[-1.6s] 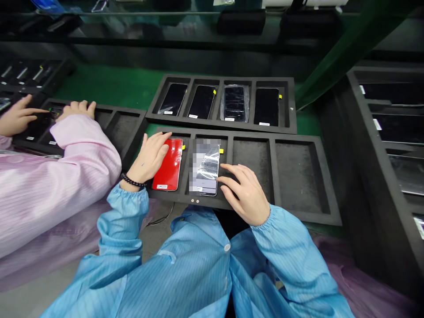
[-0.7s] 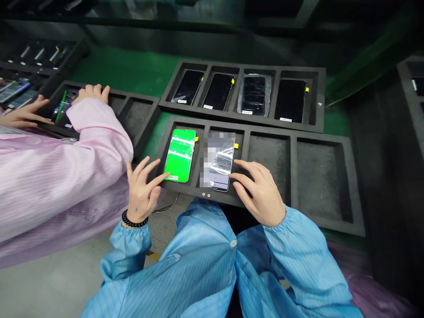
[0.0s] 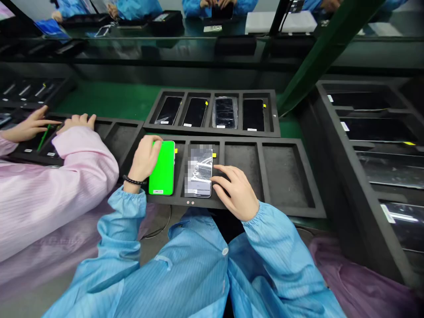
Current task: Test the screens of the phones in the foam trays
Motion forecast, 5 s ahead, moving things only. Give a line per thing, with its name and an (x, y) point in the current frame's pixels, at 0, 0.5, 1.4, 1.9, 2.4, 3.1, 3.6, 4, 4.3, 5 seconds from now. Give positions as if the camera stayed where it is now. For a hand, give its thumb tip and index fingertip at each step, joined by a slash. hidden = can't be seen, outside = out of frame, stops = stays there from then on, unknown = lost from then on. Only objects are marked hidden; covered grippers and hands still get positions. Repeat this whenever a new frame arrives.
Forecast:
smartphone with test display: (162, 168) (167, 167) (237, 179) (145, 163) (125, 172) (130, 170) stops
clear screen film with yellow tab: (162, 168) (167, 167) (237, 179) (145, 163) (125, 172) (130, 170) stops
left hand: (159, 143)/(163, 143) (157, 159)/(165, 160) (215, 175)/(243, 178) (123, 173)/(165, 159) (102, 181)/(144, 165) (110, 179)/(148, 164) (112, 178)/(149, 165) (111, 177)/(146, 161) stops
right hand: (216, 185)/(210, 180) (213, 182)/(212, 176) (222, 212)/(256, 177) (221, 200)/(215, 184) (188, 192)/(186, 181) (190, 184)/(190, 173) (185, 186)/(185, 174) (211, 176)/(210, 170) (205, 180)/(204, 169) (205, 180)/(204, 170)

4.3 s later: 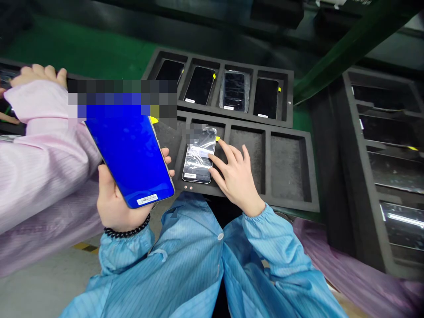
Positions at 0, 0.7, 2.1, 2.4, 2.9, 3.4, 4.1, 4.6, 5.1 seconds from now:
smartphone with test display: (127, 150) (127, 152) (221, 169) (222, 170) (232, 186) (239, 193) (247, 201) (251, 204) (242, 189)
clear screen film with yellow tab: (127, 150) (127, 152) (221, 169) (222, 170) (232, 186) (260, 210) (238, 132) (235, 138) (242, 189)
left hand: (95, 159)/(142, 142) (96, 160)/(139, 142) (196, 170)/(217, 161) (197, 171)/(219, 164) (213, 179)/(242, 180) unknown
right hand: (210, 168)/(209, 155) (210, 168)/(209, 156) (209, 216)/(268, 164) (210, 215)/(269, 166) (269, 172)/(267, 170) (295, 249)/(272, 241) (301, 180)/(274, 159) (305, 181)/(275, 160) unknown

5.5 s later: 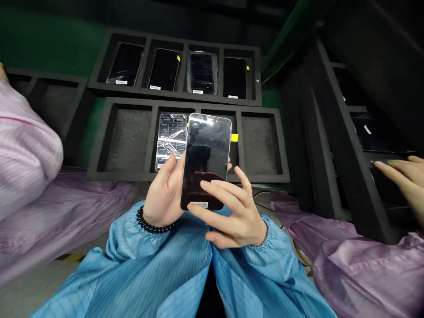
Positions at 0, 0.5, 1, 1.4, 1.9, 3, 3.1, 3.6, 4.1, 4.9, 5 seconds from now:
smartphone with test display: (206, 163) (205, 165) (205, 167) (203, 167) (203, 168) (205, 166) (207, 167) (207, 168) (214, 175) stops
clear screen film with yellow tab: (206, 163) (205, 165) (205, 167) (203, 167) (203, 168) (205, 166) (207, 167) (207, 168) (214, 175) stops
left hand: (177, 150)/(204, 139) (173, 151)/(201, 142) (173, 152)/(204, 149) (173, 151)/(203, 149) (170, 152)/(203, 149) (177, 154)/(199, 139) (179, 155)/(200, 139) (181, 156)/(201, 140) (186, 163)/(205, 149) (185, 161)/(205, 145) (183, 161)/(204, 146)
right hand: (209, 238)/(192, 208) (211, 241)/(191, 210) (217, 245)/(194, 214) (213, 242)/(192, 211) (212, 242)/(191, 212) (219, 198)/(211, 159) (214, 181)/(216, 143) (243, 175)/(245, 142) (218, 164)/(220, 134) (210, 199)/(202, 171) (211, 205)/(200, 178)

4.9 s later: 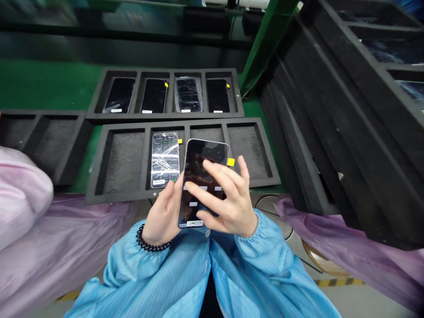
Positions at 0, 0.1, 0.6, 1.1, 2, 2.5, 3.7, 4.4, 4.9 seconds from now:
smartphone with test display: (203, 184) (203, 183) (200, 181) (198, 179) (197, 176) (196, 182) (187, 181) (191, 179) (194, 182)
clear screen film with yellow tab: (203, 184) (203, 183) (200, 181) (198, 179) (197, 176) (196, 182) (187, 181) (191, 179) (194, 182)
left hand: (175, 175)/(194, 158) (174, 175)/(193, 159) (170, 173)/(192, 156) (169, 172)/(191, 156) (165, 170)/(192, 161) (166, 171)/(197, 164) (168, 166)/(203, 160) (168, 167)/(204, 165) unknown
right hand: (199, 208)/(190, 182) (200, 213)/(189, 189) (220, 221)/(206, 201) (201, 250)/(181, 229) (204, 253)/(186, 228) (221, 239)/(199, 212) (218, 234)/(204, 209) (192, 246)/(176, 225) (184, 253)/(169, 233)

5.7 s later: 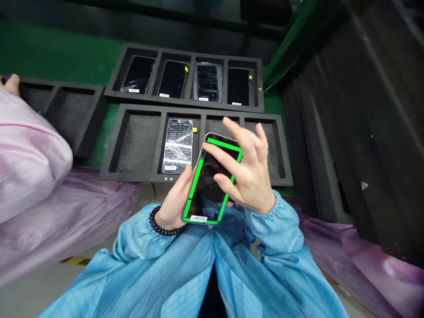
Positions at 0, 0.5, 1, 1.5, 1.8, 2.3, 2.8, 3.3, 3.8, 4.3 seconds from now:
smartphone with test display: (212, 180) (211, 178) (211, 178) (208, 173) (204, 170) (198, 164) (194, 163) (195, 163) (209, 178) (206, 173)
clear screen film with yellow tab: (212, 180) (211, 178) (211, 178) (208, 173) (204, 170) (198, 164) (194, 163) (195, 163) (209, 178) (206, 173)
left hand: (195, 165)/(217, 156) (193, 161)/(215, 154) (193, 163)/(219, 157) (186, 161)/(213, 152) (181, 154)/(215, 159) (174, 150)/(207, 150) (171, 150)/(197, 153) (170, 151)/(200, 152) (190, 163)/(224, 173) (188, 162)/(212, 157)
right hand: (215, 178)/(206, 147) (206, 194)/(196, 166) (209, 195)/(199, 170) (199, 219)/(189, 190) (206, 244)/(194, 222) (224, 240)/(210, 216) (230, 238)/(214, 215) (229, 243)/(209, 215) (250, 177)/(238, 152) (213, 213)/(202, 186)

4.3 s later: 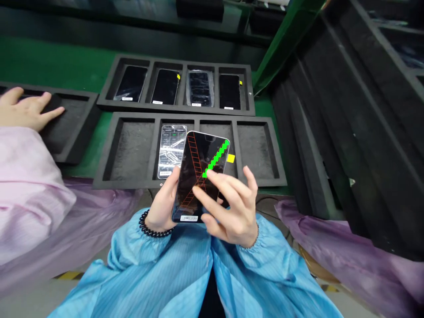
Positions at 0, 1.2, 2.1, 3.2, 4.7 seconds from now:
smartphone with test display: (201, 177) (192, 171) (195, 177) (145, 159) (123, 153)
clear screen film with yellow tab: (201, 177) (192, 171) (195, 177) (145, 159) (123, 153)
left hand: (182, 167)/(206, 161) (172, 158)/(201, 153) (175, 161)/(206, 160) (125, 147)/(156, 143) (178, 161)/(180, 144)
right hand: (207, 216)/(196, 190) (199, 207)/(194, 182) (235, 172)/(223, 156) (269, 174)/(274, 150) (270, 169)/(275, 156)

